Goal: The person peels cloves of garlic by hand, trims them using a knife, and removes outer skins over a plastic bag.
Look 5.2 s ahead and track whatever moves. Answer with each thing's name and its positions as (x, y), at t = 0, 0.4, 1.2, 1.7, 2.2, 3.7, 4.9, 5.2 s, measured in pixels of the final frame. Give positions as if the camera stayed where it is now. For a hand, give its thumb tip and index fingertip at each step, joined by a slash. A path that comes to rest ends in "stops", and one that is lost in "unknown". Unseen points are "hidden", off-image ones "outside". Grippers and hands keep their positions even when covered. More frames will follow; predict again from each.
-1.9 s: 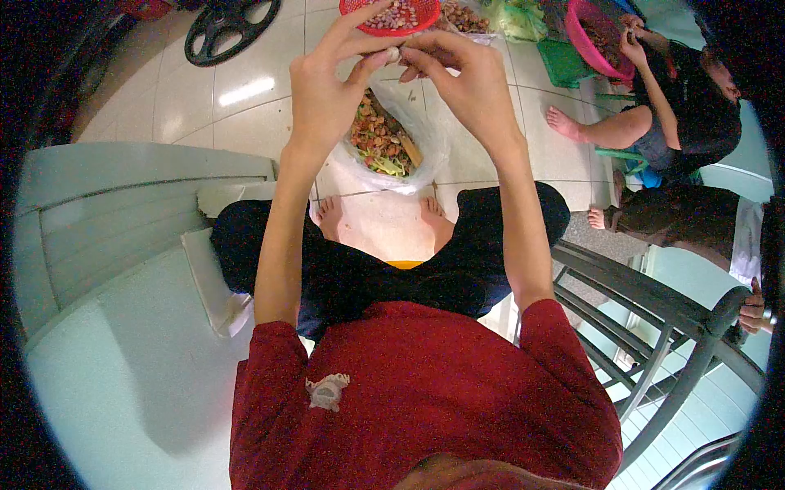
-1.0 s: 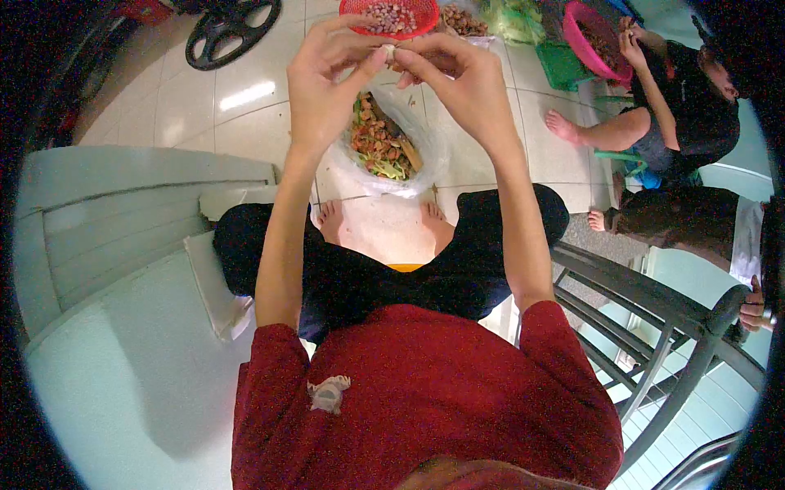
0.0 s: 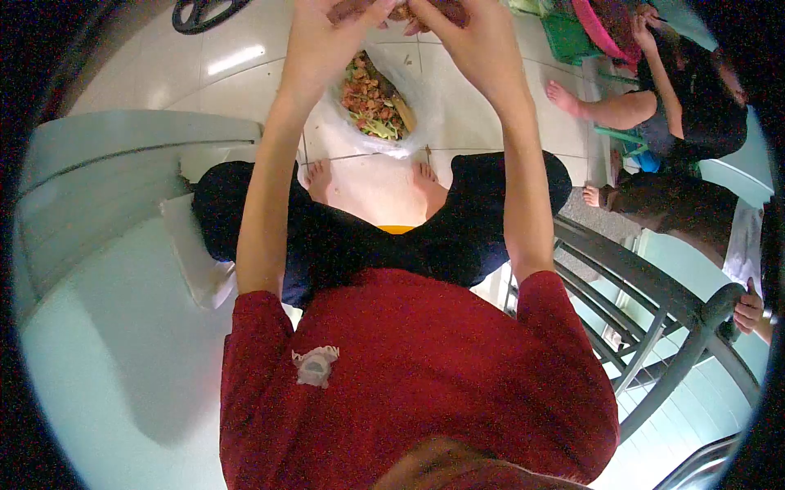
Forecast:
small pale garlic clove: (399, 7) (394, 8) (371, 26) (365, 26) (361, 27) (294, 14) (269, 11) (255, 16)
left hand: outside (388, 7)/(395, 7) (366, 30)/(372, 11) (360, 30)/(358, 15) (359, 31)/(353, 12) (289, 19)/(284, 15) (269, 10)/(279, 8) (252, 13)/(267, 11)
right hand: outside/(411, 0) (414, 9)/(409, 8) (393, 26)/(395, 18) (389, 32)/(388, 25) (398, 23)/(394, 15) (375, 52)/(383, 50) outside outside

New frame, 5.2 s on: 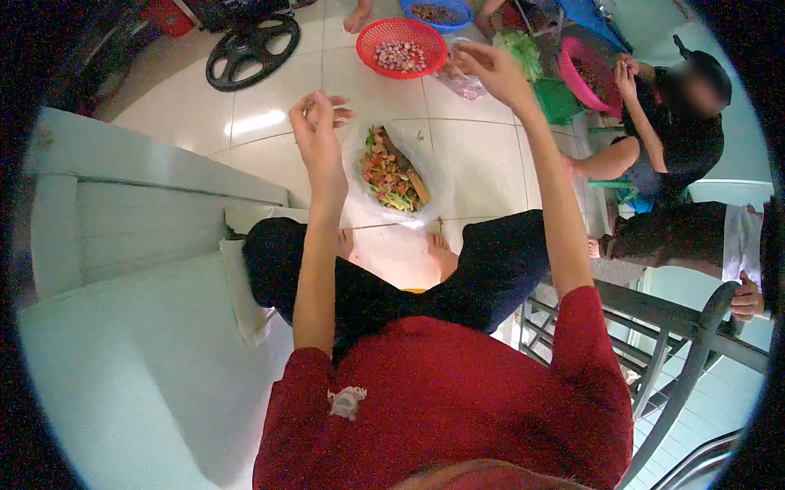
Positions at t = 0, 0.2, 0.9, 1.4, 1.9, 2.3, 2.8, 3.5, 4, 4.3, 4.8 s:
small pale garlic clove: (319, 97) (325, 96) (335, 100) (341, 103) (347, 104) (352, 106) hidden hidden hidden hidden hidden
left hand: (319, 95)/(326, 93) (327, 96)/(329, 96) (332, 106)/(340, 102) (335, 103)/(345, 101) (347, 104)/(355, 105) (352, 105)/(359, 104) (350, 67)/(353, 65) (294, 119)/(307, 113) (281, 136)/(291, 135) (279, 141)/(288, 144) (296, 107)/(302, 113)
right hand: (460, 56)/(458, 45) (510, 90)/(492, 85) (448, 131)/(439, 119) (430, 132)/(424, 118) (429, 134)/(424, 118) (424, 135)/(418, 118) (404, 115)/(404, 95) (389, 209)/(392, 197) (385, 217)/(388, 202) (385, 212)/(392, 199) (387, 179)/(394, 177)

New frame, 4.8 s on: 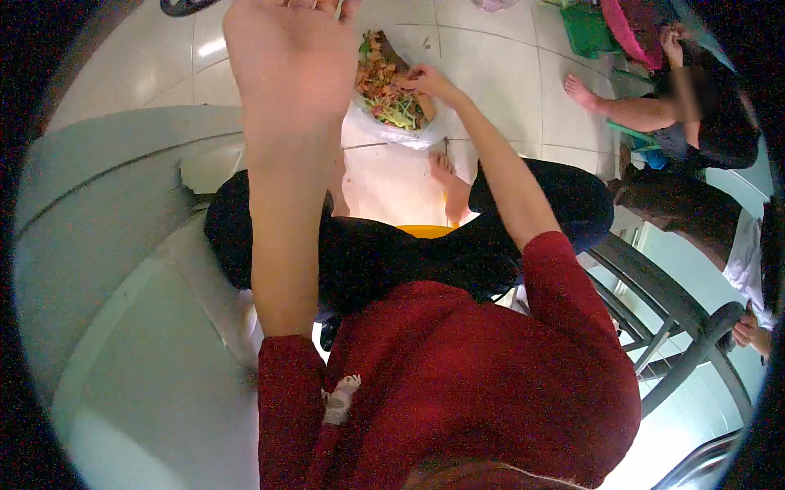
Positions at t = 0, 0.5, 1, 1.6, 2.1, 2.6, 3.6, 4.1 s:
large knife with wooden handle: (397, 61) (397, 61) (397, 61) (397, 61) (397, 61) (397, 61) (397, 61) (416, 76)
brown-skinned garlic piece: (402, 80) outside (560, 12) (521, 2) outside outside outside outside
brown-skinned garlic piece: hidden (558, 6) (581, 24) (551, 9) (549, 1) (437, 59) hidden hidden
left hand: outside outside (570, 24)/(553, 4) (530, 12)/(513, 10) outside outside outside outside
right hand: (397, 82)/(404, 79) (545, 23)/outside (565, 47)/(601, 7) (544, 20)/outside (560, 9)/(526, 1) (422, 63)/(425, 71) (417, 106)/(433, 97) (417, 111)/(425, 113)

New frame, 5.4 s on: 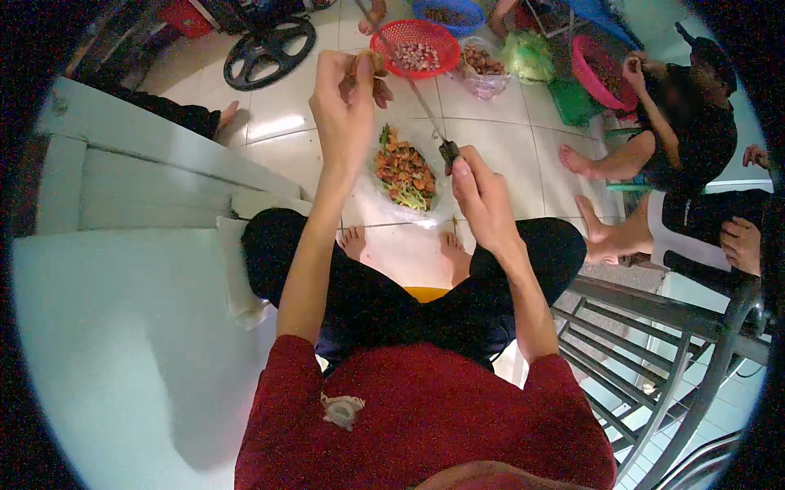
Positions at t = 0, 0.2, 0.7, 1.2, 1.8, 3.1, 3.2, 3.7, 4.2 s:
large knife with wooden handle: (422, 103) (407, 104) (400, 105) (428, 102) (427, 98) (378, 183) (377, 180) (460, 175) (394, 193)
brown-skinned garlic piece: (374, 62) (364, 74) (369, 64) (388, 74) (377, 77) (343, 190) (345, 189) (338, 183) (373, 181)
left hand: (369, 59)/(365, 68) (363, 63)/(355, 73) (363, 67)/(353, 75) (375, 79)/(373, 79) (371, 85)/(365, 80) (336, 194)/(337, 191) (342, 195)/(344, 191) (341, 186)/(334, 184) (377, 177)/(371, 181)
right hand: (452, 166)/(450, 161) (442, 169)/(444, 165) (443, 169)/(441, 177) (460, 163)/(439, 182) (475, 174)/(444, 200) (436, 261)/(427, 286) (433, 264)/(419, 273) (463, 256)/(464, 270) (404, 199)/(414, 206)

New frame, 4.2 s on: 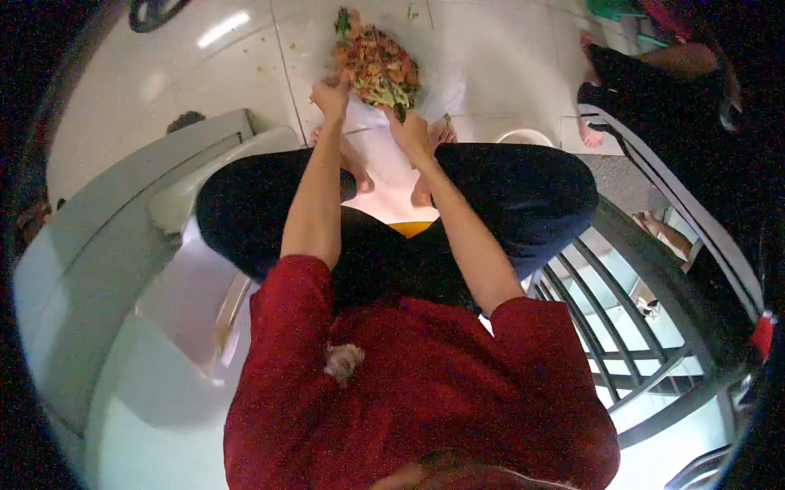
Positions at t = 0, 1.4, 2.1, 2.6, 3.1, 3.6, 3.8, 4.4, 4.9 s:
large knife with wooden handle: (374, 86) (363, 92) (365, 80) (361, 81) (355, 71) (400, 49) stops
brown-skinned garlic piece: (343, 77) (343, 83) (344, 81) (341, 79) (337, 77) (330, 76) (319, 71) stops
left hand: (348, 72)/(340, 76) (350, 78)/(342, 74) (351, 79)/(343, 78) (353, 78)/(341, 81) (352, 75)/(342, 75) (336, 67)/(327, 77) (331, 65)/(319, 77) (335, 64)/(320, 73) (342, 62)/(328, 73)
right hand: (387, 104)/(401, 107) (380, 122)/(396, 130) (378, 104)/(385, 117) (377, 106)/(388, 131) (370, 94)/(378, 112) (385, 143)/(394, 121) (417, 324)/(404, 283) (394, 301)/(383, 261) (457, 355)/(449, 324)

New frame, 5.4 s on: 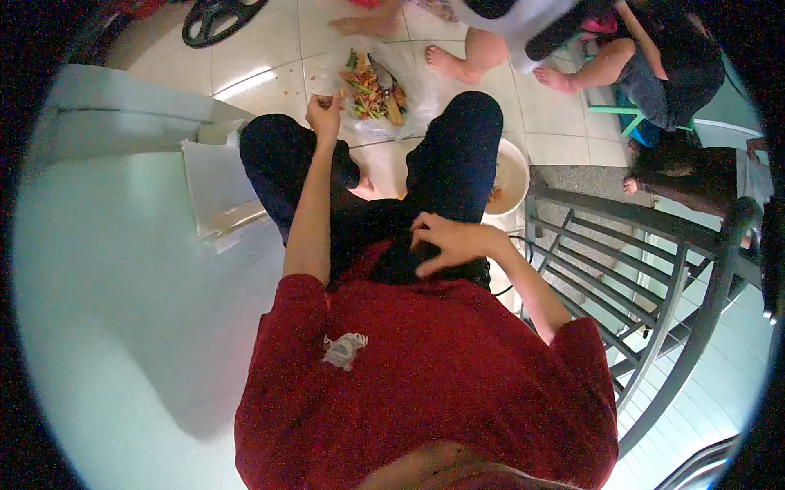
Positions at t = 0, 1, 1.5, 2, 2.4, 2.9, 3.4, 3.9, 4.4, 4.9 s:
large knife with wooden handle: (386, 85) (386, 85) (386, 85) (372, 78) (360, 99) (360, 108) (364, 114) (359, 107) (368, 80) (375, 87)
brown-skinned garlic piece: (328, 100) (339, 122) (351, 123) (349, 116) (348, 113) (346, 112) (345, 110) (345, 107) (346, 93) (362, 75)
left hand: (340, 91)/(332, 102) (349, 114)/(342, 122) (361, 117)/(355, 124) (354, 110)/(349, 115) (354, 110)/(346, 111) (353, 109)/(347, 113) (351, 110)/(344, 110) (353, 104)/(346, 106) (351, 87)/(345, 93) (360, 76)/(355, 81)
right hand: (422, 274)/(416, 247) (450, 263)/(447, 249) (372, 118)/(382, 103) (372, 108)/(389, 101) (371, 127)/(382, 136) (382, 143)/(377, 134) (378, 140)/(385, 147) (370, 121)/(380, 139) (375, 100)/(381, 97) (371, 77)/(373, 72)

